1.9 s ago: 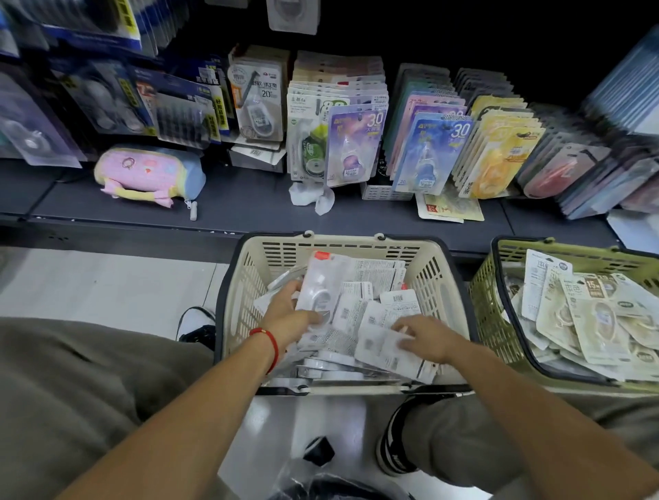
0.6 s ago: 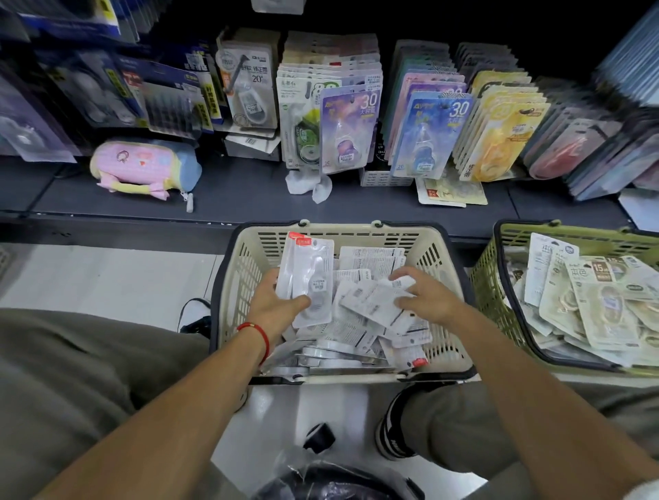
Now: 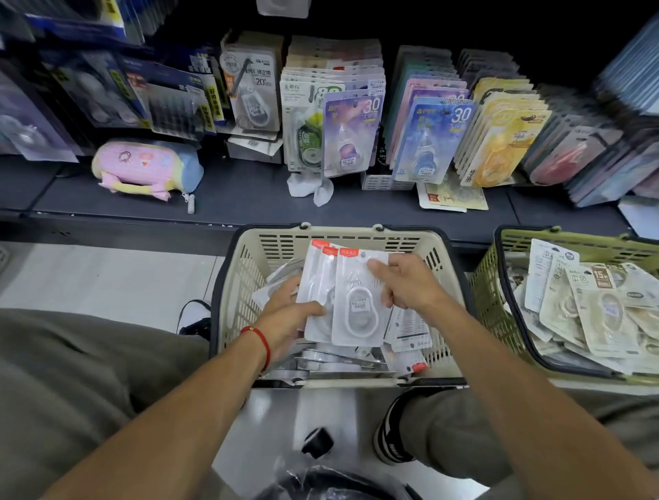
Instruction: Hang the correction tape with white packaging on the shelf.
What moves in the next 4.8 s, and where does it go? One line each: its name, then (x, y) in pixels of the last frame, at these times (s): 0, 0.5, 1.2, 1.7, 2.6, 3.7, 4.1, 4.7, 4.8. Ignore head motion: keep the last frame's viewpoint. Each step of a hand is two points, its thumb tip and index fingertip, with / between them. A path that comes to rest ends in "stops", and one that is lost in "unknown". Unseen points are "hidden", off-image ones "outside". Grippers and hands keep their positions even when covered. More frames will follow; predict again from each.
white correction tape pack with red label: (312, 278) (277, 288) (270, 241) (255, 96) outside outside outside outside outside
white correction tape pack with red label: (324, 292) (288, 295) (284, 252) (274, 112) outside outside outside outside outside
white correction tape pack with red label: (360, 298) (318, 296) (311, 266) (301, 134) outside outside outside outside outside
white correction tape pack with red label: (410, 330) (401, 301) (388, 252) (350, 145) outside outside hidden hidden hidden
left hand: (324, 312)/(321, 279) (312, 301)/(292, 282) (311, 275)/(284, 248) (311, 144)/(281, 105) outside outside outside outside outside
right hand: (371, 261)/(374, 279) (386, 317)/(388, 295) (384, 268)/(383, 256) (377, 78)/(384, 106) outside (230, 8)/(240, 11) outside (281, 30)/(300, 22) (264, 25)/(274, 30)

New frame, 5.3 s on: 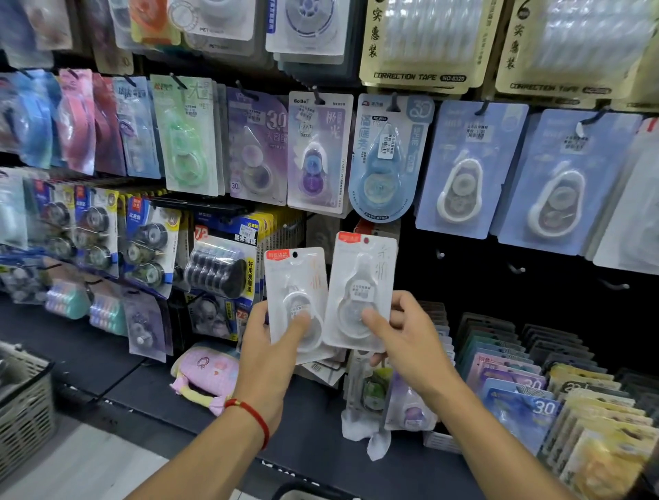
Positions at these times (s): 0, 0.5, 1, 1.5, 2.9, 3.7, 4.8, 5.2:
white correction tape pack with red label: (297, 302) (290, 298) (332, 304) (365, 289) (369, 266) stops
white correction tape pack with red label: (359, 292) (367, 290) (379, 269) hidden hidden hidden hidden hidden
left hand: (309, 312)/(297, 300) (295, 319)/(284, 299) (332, 330)/(314, 297) (348, 341)/(344, 299) (312, 449)/(325, 425) outside outside outside
right hand: (363, 309)/(371, 304) (372, 297)/(379, 297) (344, 323)/(347, 315) (372, 303)/(377, 299) (376, 352)/(366, 324) outside outside outside

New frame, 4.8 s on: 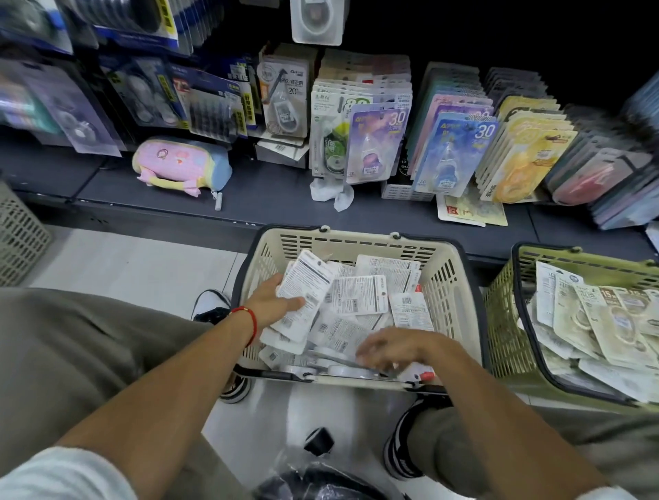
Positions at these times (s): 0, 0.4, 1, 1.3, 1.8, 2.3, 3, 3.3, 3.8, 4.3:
white correction tape pack with red label: (304, 294) (307, 293) (333, 279) (329, 252) (360, 226) (307, 54) outside outside outside hidden
white correction tape pack with red label: (283, 338) (288, 338) (315, 339) (340, 288) (386, 191) (280, 38) (218, 12) outside outside outside
white correction tape pack with red label: (353, 371) (353, 371) (354, 301) (351, 245) (402, 208) (338, 28) outside outside outside outside
left hand: (304, 303)/(298, 279) (309, 299)/(306, 273) (355, 313)/(351, 280) (349, 280)/(330, 242) (344, 237)/(326, 199) (311, 46)/(304, 34) (233, 36)/outside (231, 24)/outside (271, 14)/(229, 3) (230, 25)/outside
right hand: (357, 360)/(357, 355) (378, 386)/(363, 367) (359, 289)/(368, 255) (332, 251)/(344, 247) (351, 227)/(357, 201) (312, 35)/(344, 34) outside (315, 7)/(346, 23) (287, 15)/(304, 25) outside

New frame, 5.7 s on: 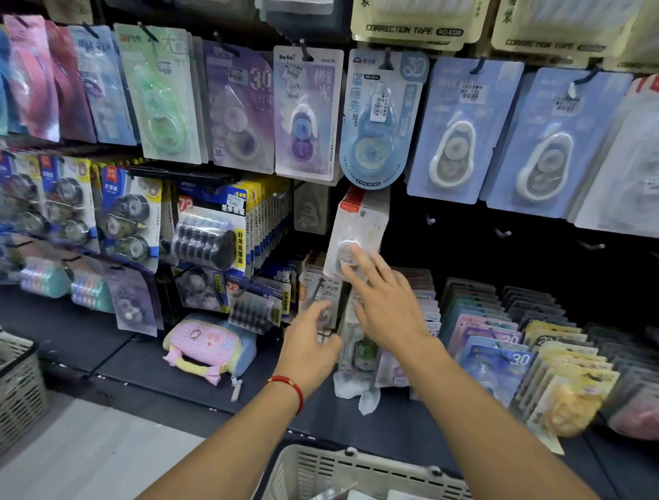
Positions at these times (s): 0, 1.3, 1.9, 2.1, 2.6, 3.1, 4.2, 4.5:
white correction tape pack with red label: hidden outside outside outside outside outside (317, 333) (274, 284)
white correction tape pack with red label: hidden hidden outside outside outside outside (330, 339) (300, 296)
white correction tape pack with red label: hidden outside outside outside outside outside (380, 404) (369, 321)
left hand: (334, 335)/(334, 300) outside outside outside outside outside (373, 392)/(366, 349) (318, 300)/(323, 290)
right hand: (355, 300)/(344, 259) outside outside outside outside outside (375, 391)/(371, 376) (359, 321)/(362, 308)

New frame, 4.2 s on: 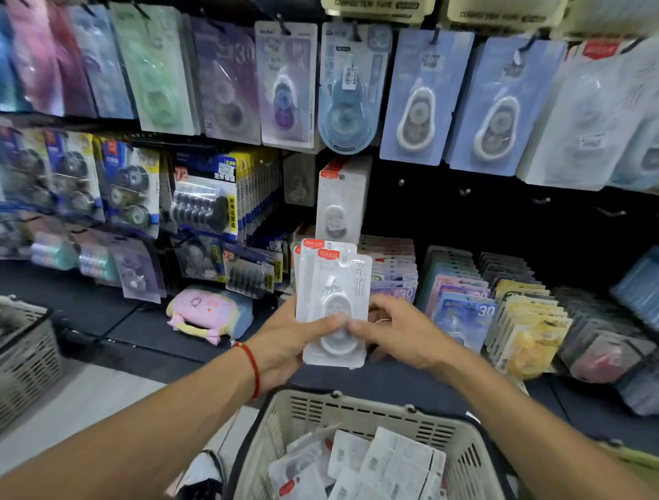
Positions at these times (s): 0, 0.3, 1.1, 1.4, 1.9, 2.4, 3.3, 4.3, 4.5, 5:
white correction tape pack with red label: (299, 278) (261, 237) (233, 219) (254, 223) (327, 243) (330, 239) (397, 223) (394, 238) stops
white correction tape pack with red label: (310, 283) (284, 249) (266, 237) (288, 241) (385, 232) (402, 226) hidden hidden hidden hidden
white correction tape pack with red label: (338, 308) (331, 257) (337, 219) stops
white correction tape pack with red label: hidden hidden hidden hidden hidden hidden hidden (309, 493) outside (296, 483)
left hand: (345, 323)/(342, 293) (299, 250)/(306, 245) (273, 236)/(263, 227) (296, 239)/(287, 231) (338, 251)/(333, 238) (343, 265)/(329, 245) (373, 286)/(362, 238) outside/(300, 479) outside/(295, 468) (291, 455)/(297, 448)
right hand: (345, 319)/(346, 314) (334, 266)/(339, 258) (345, 215)/(348, 227) (338, 245)/(340, 248) (396, 245)/(399, 243) (411, 232)/(415, 233) (402, 239)/(401, 244) outside/(365, 491) outside/(373, 493) (384, 490)/(387, 483)

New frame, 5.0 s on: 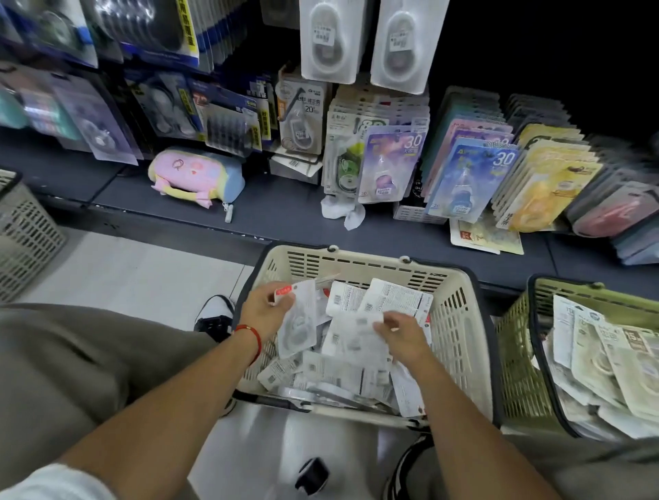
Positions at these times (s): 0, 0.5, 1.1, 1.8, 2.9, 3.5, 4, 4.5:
white correction tape pack with red label: (295, 318) (312, 323) (303, 308) (268, 302) (284, 307) (269, 306) (297, 250) (301, 157)
white correction tape pack with red label: (356, 338) (403, 292) (335, 303) (299, 315) (316, 346) (298, 346) hidden hidden
white correction tape pack with red label: hidden hidden hidden (385, 323) (314, 295) (298, 300) (328, 259) (333, 165)
white correction tape pack with red label: hidden hidden hidden (354, 356) (354, 356) (358, 346) (381, 253) (382, 195)
left hand: (290, 297)/(296, 292) (306, 282)/(311, 284) (330, 303)/(325, 282) (298, 314)/(281, 285) (325, 307)/(307, 286) (308, 312)/(284, 285) (334, 276)/(309, 232) (338, 187)/(323, 128)
right hand: (375, 323)/(379, 319) (424, 260)/(405, 269) (330, 319)/(342, 255) (375, 338)/(407, 306) (340, 326)/(341, 310) (375, 348)/(372, 353) (399, 260)/(390, 258) (397, 170)/(396, 177)

